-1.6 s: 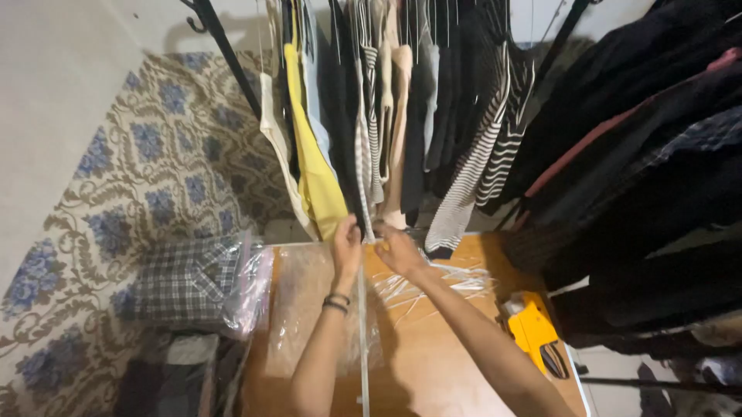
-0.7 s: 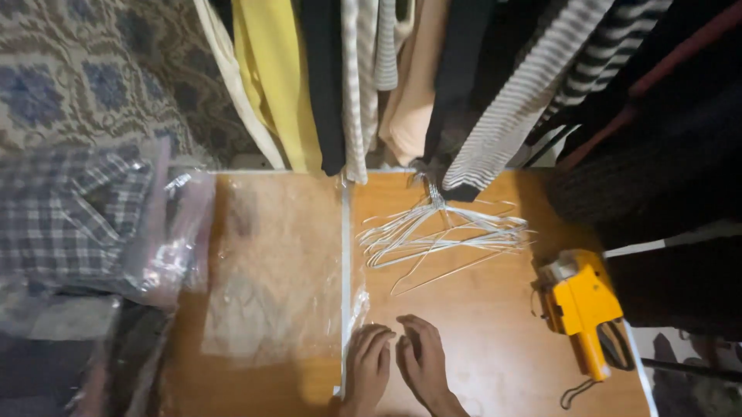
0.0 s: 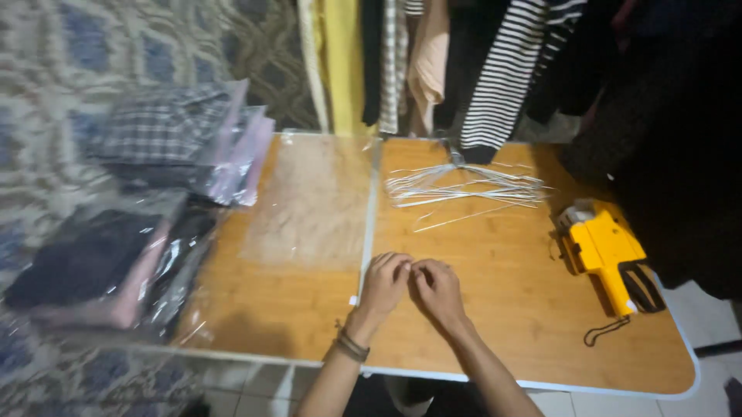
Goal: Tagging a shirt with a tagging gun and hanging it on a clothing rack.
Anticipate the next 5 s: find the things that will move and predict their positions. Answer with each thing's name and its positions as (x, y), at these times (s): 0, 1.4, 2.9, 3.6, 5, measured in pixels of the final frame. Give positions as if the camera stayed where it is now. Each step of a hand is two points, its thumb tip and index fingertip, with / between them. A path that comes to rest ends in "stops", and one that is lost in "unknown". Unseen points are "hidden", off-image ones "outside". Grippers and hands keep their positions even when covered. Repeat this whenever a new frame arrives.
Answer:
navy blue shirt: (81, 257) (54, 271) (330, 253) (403, 285) (406, 286)
clear plastic garment bag: (88, 253) (57, 265) (334, 252) (406, 295) (409, 292)
left hand: (406, 261)/(407, 257) (116, 289)/(82, 275) (255, 235)/(269, 184) (363, 247)/(347, 217) (390, 256)/(389, 242)
right hand: (417, 266)/(416, 265) (157, 258)/(125, 237) (343, 239)/(344, 217) (441, 273)/(447, 280) (441, 220)/(437, 220)

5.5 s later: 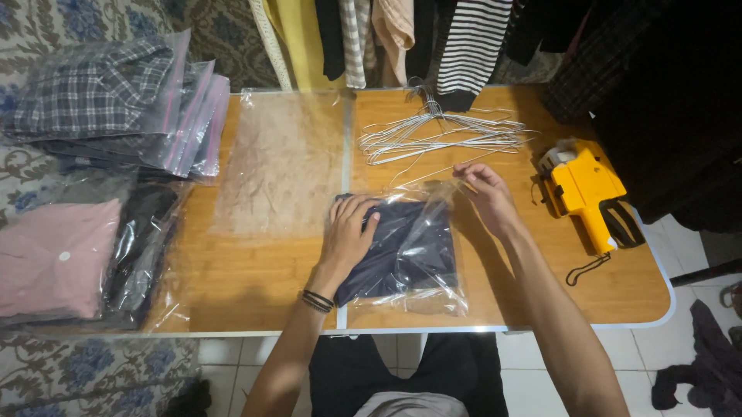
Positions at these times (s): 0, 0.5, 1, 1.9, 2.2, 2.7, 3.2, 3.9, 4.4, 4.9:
navy blue shirt: (398, 247) (394, 240) (393, 246) (404, 247) (403, 247) (404, 247) (401, 251) (370, 243) (370, 244) (405, 248)
clear plastic garment bag: (402, 249) (401, 254) (405, 255) (449, 256) (450, 256) (434, 254) (429, 257) (402, 255) (397, 256) (372, 260)
left hand: (377, 214)/(377, 203) (375, 247)/(379, 238) (374, 261)/(375, 253) (370, 261)/(370, 247) (362, 259)/(358, 241) (342, 245)/(328, 233) (343, 242)/(336, 228) (311, 227)/(309, 213) (313, 229)/(312, 215) (284, 235)/(283, 221)
right hand: (469, 176)/(467, 175) (409, 275)/(388, 256) (434, 271)/(431, 262) (546, 253)/(541, 245) (569, 259)/(550, 241) (515, 235)/(509, 227) (497, 233)/(487, 244) (439, 235)/(430, 244) (416, 241)/(426, 249) (454, 234)/(464, 244)

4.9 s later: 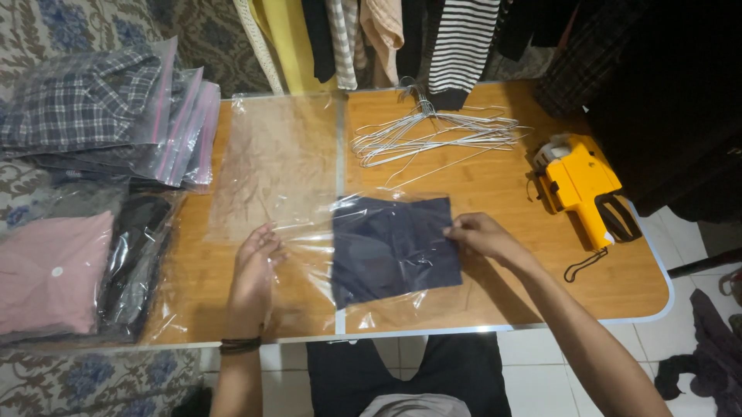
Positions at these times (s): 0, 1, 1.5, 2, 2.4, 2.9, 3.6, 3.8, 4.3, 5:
navy blue shirt: (394, 248) (500, 249) (502, 237) stops
clear plastic garment bag: (365, 261) (284, 256) (261, 204) (269, 151) (306, 227) (330, 261) (384, 261) (404, 255) (434, 212) (305, 122)
left hand: (275, 239)/(274, 224) (188, 228)/(175, 202) (179, 142)/(153, 87) (316, 207)/(337, 194) (337, 315)/(360, 292) (374, 335)/(392, 302) (405, 188)/(411, 169) (429, 184)/(430, 178) (396, 145)/(394, 147) (210, 96)/(230, 116)
right hand: (445, 232)/(455, 241) (554, 245)/(566, 249) (430, 214)/(434, 192) (395, 92)/(356, 120) (372, 213)/(364, 197) (413, 274)/(441, 291) (448, 265)/(454, 269) (467, 265)/(472, 266) (506, 170)/(493, 169) (387, 163)/(376, 173)

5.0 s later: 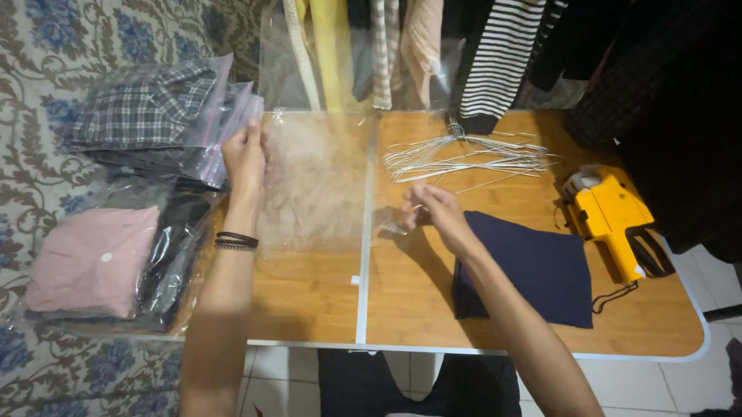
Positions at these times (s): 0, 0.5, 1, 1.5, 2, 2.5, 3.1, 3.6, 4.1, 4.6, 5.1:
navy blue shirt: (525, 270) (525, 270) (525, 270) (525, 270) (525, 270) (525, 270) (525, 270) (567, 275) (540, 279) (509, 282) (499, 279)
clear plastic garment bag: (342, 145) (321, 174) (326, 183) (326, 182) (329, 179) (331, 180) (329, 182) (339, 184) stops
left hand: (252, 115)/(268, 134) (248, 147)/(261, 167) (269, 167)/(263, 165) (297, 208)/(284, 189) (305, 191)/(285, 174) (297, 187)/(282, 170) (355, 231)/(348, 208) (437, 269)/(433, 244) (458, 293)/(455, 270) (430, 289)/(432, 269) (453, 296)/(441, 271)
right hand: (418, 187)/(406, 195) (389, 179)/(383, 185) (390, 175)/(396, 182) (394, 194)/(400, 193) (391, 192)/(400, 190) (397, 196)/(405, 194) (396, 204)/(399, 208) (514, 277)/(527, 242) (470, 292)/(486, 257) (455, 283)/(454, 263) (491, 265)/(489, 253)

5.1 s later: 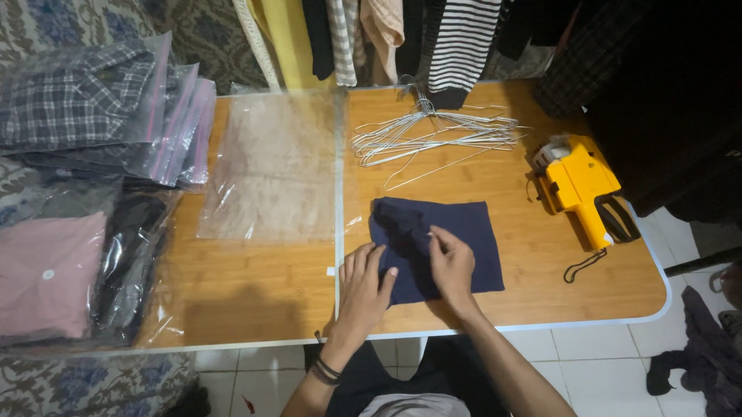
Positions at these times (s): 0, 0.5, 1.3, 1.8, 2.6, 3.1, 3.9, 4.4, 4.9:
navy blue shirt: (434, 250) (462, 246) (464, 262) (406, 216) (401, 244) (400, 243) (400, 244) (393, 248) (388, 249)
left hand: (393, 270)/(382, 247) (402, 281)/(385, 250) (343, 279)/(349, 260) (283, 224)/(290, 204) (331, 259)/(326, 235) (336, 243)/(335, 239) (343, 256)/(335, 225) (323, 266)/(339, 254) (324, 291)/(331, 298)
right hand: (434, 238)/(433, 227) (544, 227)/(520, 209) (589, 235)/(566, 211) (529, 205)/(519, 188) (500, 245)/(511, 213) (473, 241)/(474, 236) (459, 251)/(455, 251) (389, 341)/(384, 336) (477, 255)/(475, 231)

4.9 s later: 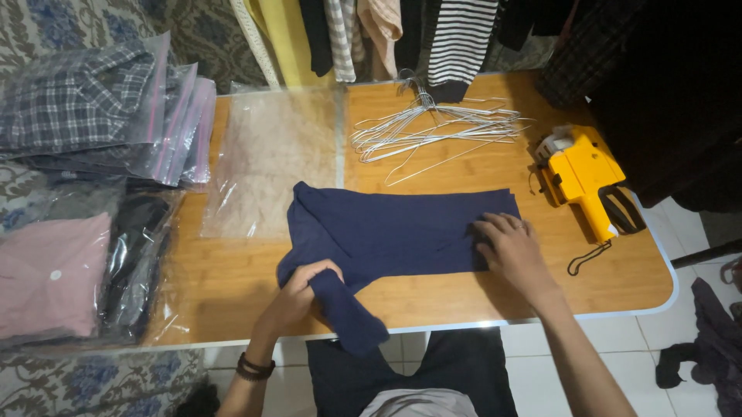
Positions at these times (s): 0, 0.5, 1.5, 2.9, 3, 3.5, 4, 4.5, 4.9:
navy blue shirt: (392, 239) (394, 243) (396, 256) (405, 256) (406, 253) (399, 252) (397, 256) (403, 256) (405, 255)
left hand: (328, 280)/(336, 287) (325, 308)/(326, 310) (291, 364)/(333, 343) (345, 243)/(352, 231) (348, 232)/(350, 210) (354, 225)/(345, 190) stops
right hand: (482, 244)/(480, 220) (512, 279)/(511, 269) (506, 321)/(524, 319) (496, 186)/(500, 186) (490, 177)/(500, 173) (510, 171)/(513, 171) (498, 238)/(520, 233) (530, 292)/(542, 291) (497, 208)/(520, 186)

